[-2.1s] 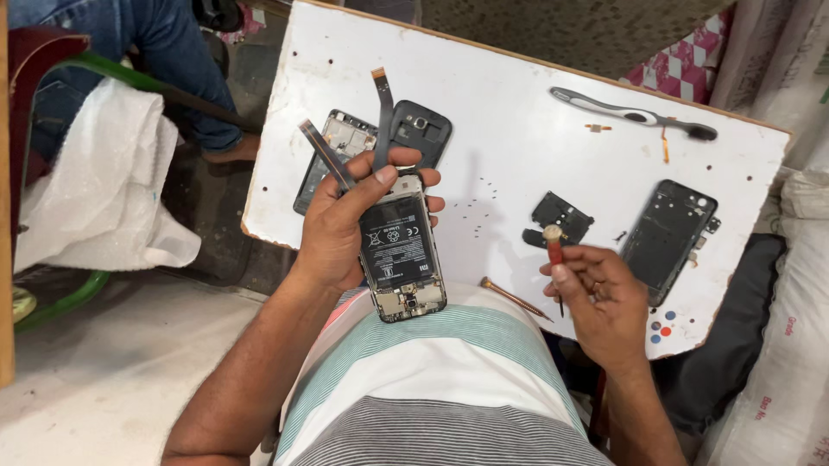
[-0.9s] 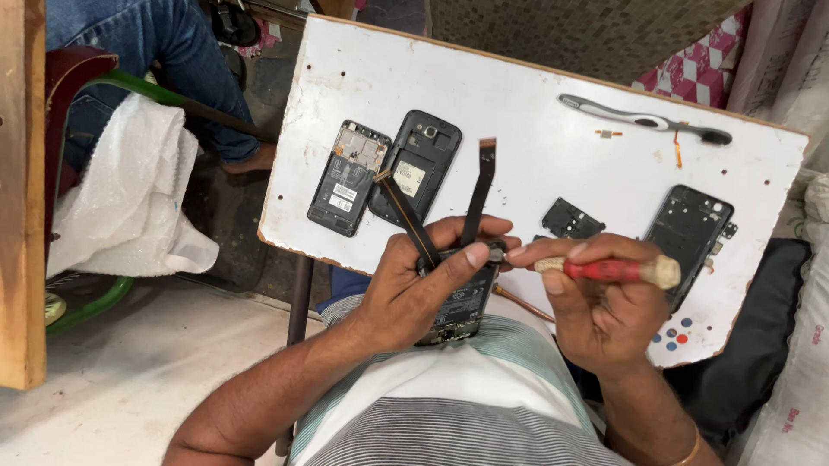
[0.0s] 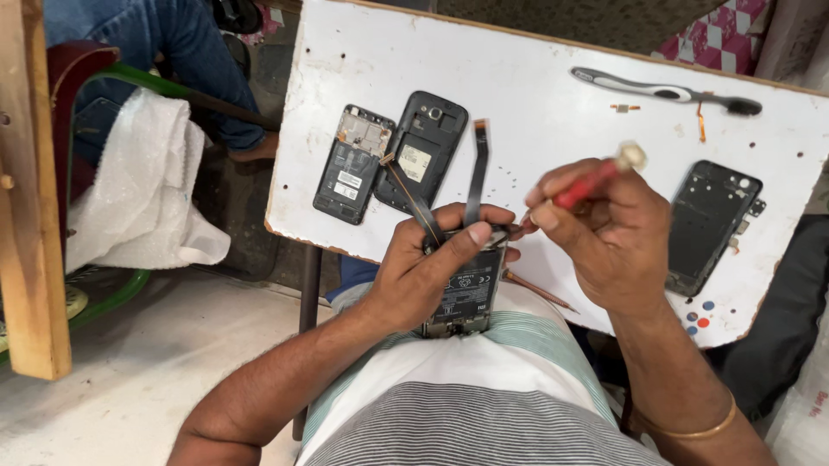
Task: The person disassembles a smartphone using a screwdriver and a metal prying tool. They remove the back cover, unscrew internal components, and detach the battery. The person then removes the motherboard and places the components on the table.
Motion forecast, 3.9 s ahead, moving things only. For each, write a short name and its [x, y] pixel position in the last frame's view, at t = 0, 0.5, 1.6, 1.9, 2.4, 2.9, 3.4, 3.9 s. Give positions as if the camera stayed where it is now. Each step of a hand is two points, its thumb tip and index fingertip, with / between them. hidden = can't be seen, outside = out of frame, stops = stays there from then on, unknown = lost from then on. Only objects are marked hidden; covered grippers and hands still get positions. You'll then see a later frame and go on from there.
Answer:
opened smartphone with ribbon cables: [466, 285] [479, 296] [457, 282] [405, 264] [323, 286] [334, 278] [395, 282] [466, 270]
black phone battery: [469, 285] [479, 301] [459, 277] [404, 260] [320, 285] [332, 276] [396, 284] hidden
red-handled screwdriver: [580, 189] [573, 211] [674, 234] hidden hidden hidden [539, 287] [539, 287]
flat metal prying tool: hidden hidden hidden [0, 8] [0, 8] [192, 15] [411, 244] [495, 253]
left hand: [479, 229]/[508, 222] [494, 253]/[521, 247] [473, 214]/[503, 204] [393, 189]/[430, 173] [284, 229]/[326, 207] [299, 218]/[338, 194] [401, 227]/[443, 204] [477, 239]/[508, 213]
right hand: [544, 212]/[551, 193] [535, 231]/[543, 222] [622, 233]/[645, 183] [557, 256]/[553, 228] [302, 119]/[295, 117] outside [513, 241]/[484, 232] [557, 279]/[526, 239]

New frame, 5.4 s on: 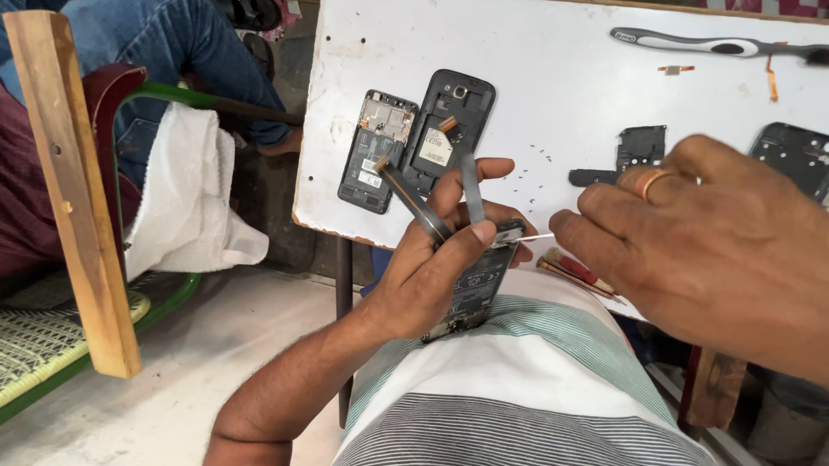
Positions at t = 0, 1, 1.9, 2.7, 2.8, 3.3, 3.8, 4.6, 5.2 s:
opened smartphone with ribbon cables: [475, 282] [498, 280] [470, 285] [498, 283] [497, 285] [489, 293] [449, 281] [457, 292] [456, 293]
black phone battery: [475, 285] hidden [469, 289] [479, 295] [480, 296] [486, 299] [449, 281] [457, 293] [455, 292]
flat metal prying tool: [541, 237] [529, 257] [536, 249] [517, 252] [520, 248] [529, 245] [532, 225] [537, 187] [506, 245]
left hand: [482, 227]/[501, 168] [495, 251]/[507, 189] [466, 243]/[478, 177] [496, 253]/[503, 192] [492, 254]/[502, 198] [485, 251]/[501, 207] [439, 223]/[451, 174] [448, 235]/[458, 182] [448, 230]/[465, 183]
right hand: [609, 261]/[570, 216] [602, 253]/[578, 243] [617, 268]/[557, 232] [588, 247]/[576, 225] [567, 242]/[571, 231] [563, 251]/[581, 230] [526, 239]/[559, 219] [484, 237]/[446, 219] [468, 235]/[438, 239]

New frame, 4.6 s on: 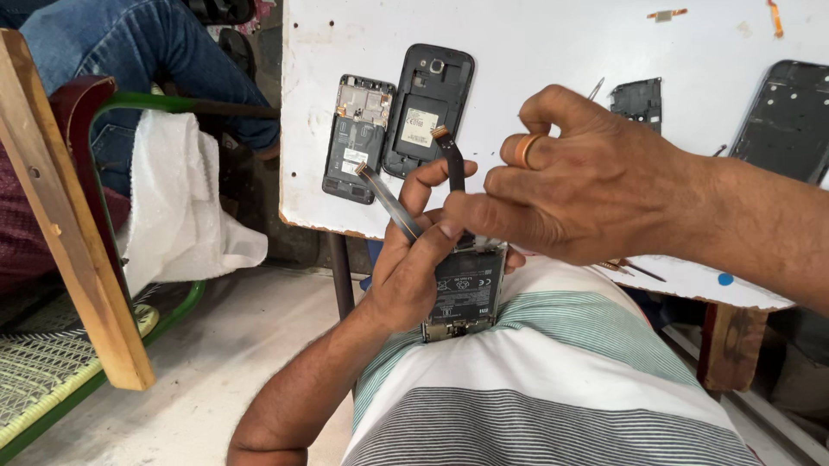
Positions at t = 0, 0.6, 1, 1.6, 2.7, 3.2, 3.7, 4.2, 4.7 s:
opened smartphone with ribbon cables: [464, 282] [462, 283] [429, 255] [441, 238] [442, 259] [461, 250] [456, 258] [455, 273] [464, 276]
black phone battery: [464, 283] [461, 283] [424, 252] [443, 232] [449, 255] [464, 252] [461, 258] [458, 272] [468, 276]
flat metal prying tool: [534, 175] [502, 237] [552, 159] hidden [492, 227] [500, 216] [511, 220] [520, 224] [516, 238]
left hand: [449, 224]/[457, 165] [449, 219]/[464, 166] [373, 175]/[397, 130] [442, 222]/[451, 186] [449, 252]/[450, 222] [464, 255]/[456, 226] [467, 257]/[460, 233] [472, 272]/[470, 233] [479, 278]/[478, 238]
right hand: [487, 224]/[444, 209] [470, 223]/[439, 229] [562, 156]/[558, 154] [578, 222]/[562, 200] [518, 246]/[500, 223] [543, 221]/[523, 210] [536, 236]/[527, 215] [528, 239]/[538, 219] [530, 256]/[524, 227]

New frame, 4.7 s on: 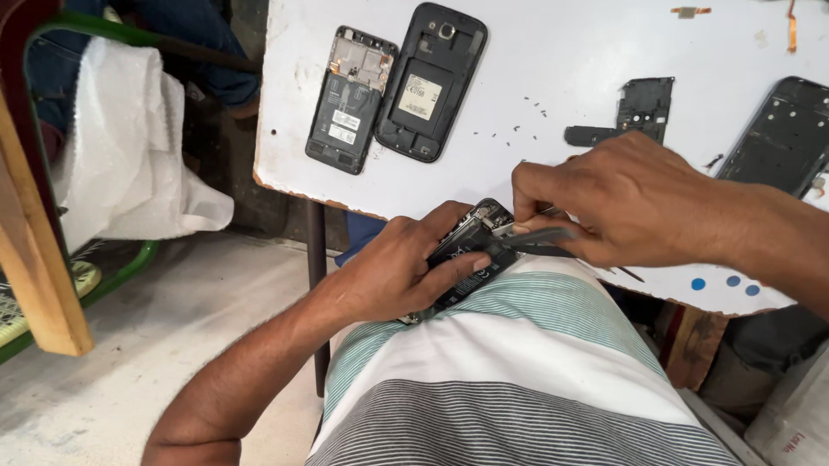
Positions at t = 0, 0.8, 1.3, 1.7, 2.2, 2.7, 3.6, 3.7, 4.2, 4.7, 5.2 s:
opened smartphone with ribbon cables: [464, 256] [471, 254] [474, 236] [466, 246] [471, 259] [466, 249] [465, 250] [464, 251] [463, 254] [448, 221] [455, 205]
black phone battery: [468, 258] [474, 254] [476, 239] [469, 248] [474, 258] [469, 245] [465, 248] [466, 248] [469, 252] [448, 218] [460, 187]
flat metal prying tool: [521, 223] [520, 229] [516, 212] [518, 222] [518, 217] [517, 213] [506, 220] [507, 221] [509, 239] [565, 181] [533, 153]
left hand: [481, 260]/[481, 219] [484, 264]/[475, 235] [484, 249]/[466, 227] [484, 249]/[468, 228] [493, 275]/[489, 231] [487, 257]/[471, 215] [486, 269]/[469, 181] [486, 264]/[467, 185] [488, 279]/[462, 224] [460, 216]/[433, 174] [460, 170]/[436, 146]
right hand: [534, 243]/[530, 211] [528, 245]/[569, 223] [526, 233]/[566, 213] [520, 238]/[566, 228] [522, 243]/[543, 221] [546, 228]/[543, 199] [518, 233]/[527, 208] [527, 241]/[553, 218] [564, 258]/[564, 250] [588, 194]/[603, 188] [525, 246]/[521, 219]

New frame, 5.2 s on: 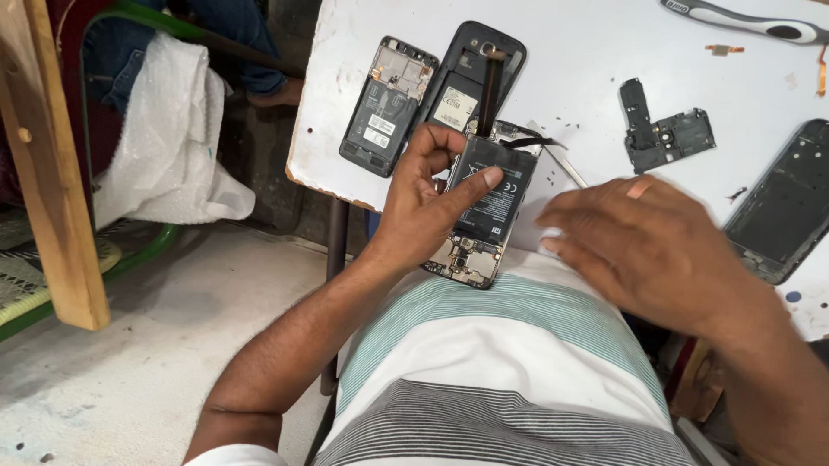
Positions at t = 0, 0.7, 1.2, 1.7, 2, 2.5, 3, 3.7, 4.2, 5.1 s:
opened smartphone with ribbon cables: [483, 207] [519, 214] [524, 193] [490, 169] [494, 174] [459, 187] [482, 197] [489, 186] [451, 202] [471, 270]
black phone battery: [490, 190] [530, 206] [532, 203] [592, 175] [623, 160] [670, 139] [691, 134] [670, 190] [682, 190] [608, 169]
left hand: [492, 174]/[470, 150] [503, 185]/[513, 179] [515, 186]/[520, 150] [489, 142]/[508, 111] [465, 135]/[501, 102] [433, 126]/[455, 116] [504, 128]/[498, 68] [450, 103]/[502, 79] [405, 78]/[452, 106] [565, 189]/[567, 188]
right hand: [548, 251]/[546, 225] [511, 258]/[557, 165] [520, 234]/[550, 185] [569, 180]/[579, 179] [574, 174]/[584, 165] [675, 119]/[692, 98] [703, 171]/[727, 123] [685, 205]/[703, 226] [680, 202]/[692, 225] [624, 181]/[646, 133]

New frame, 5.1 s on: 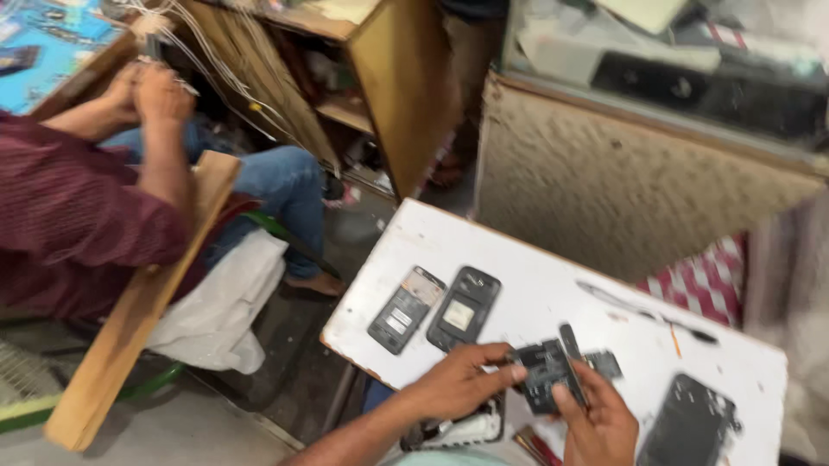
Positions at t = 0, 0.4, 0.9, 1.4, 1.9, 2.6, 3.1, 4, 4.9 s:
opened smartphone with ribbon cables: [456, 425] [426, 406] [380, 358] [386, 383] [368, 371] [378, 356] [375, 337] [366, 341] [380, 338]
black phone battery: [547, 375] [492, 351] [432, 278] [437, 310] [404, 292] [400, 288] [387, 294] [378, 283] [394, 290]
left hand: [523, 373]/[523, 377] [464, 341]/[476, 349] [401, 279]/[416, 292] [410, 311]/[425, 315] [382, 292]/[397, 298] [385, 289]/[397, 292] [372, 295]/[382, 292] [364, 292]/[375, 298] [383, 295]/[393, 300]
right hand: [558, 391]/[569, 363] [561, 428]/[578, 374] [586, 437]/[612, 387] [525, 267]/[545, 252] [511, 285]/[531, 268] [511, 288]/[534, 267] [507, 289]/[531, 264] [685, 315]/[690, 300] [719, 323]/[723, 334]

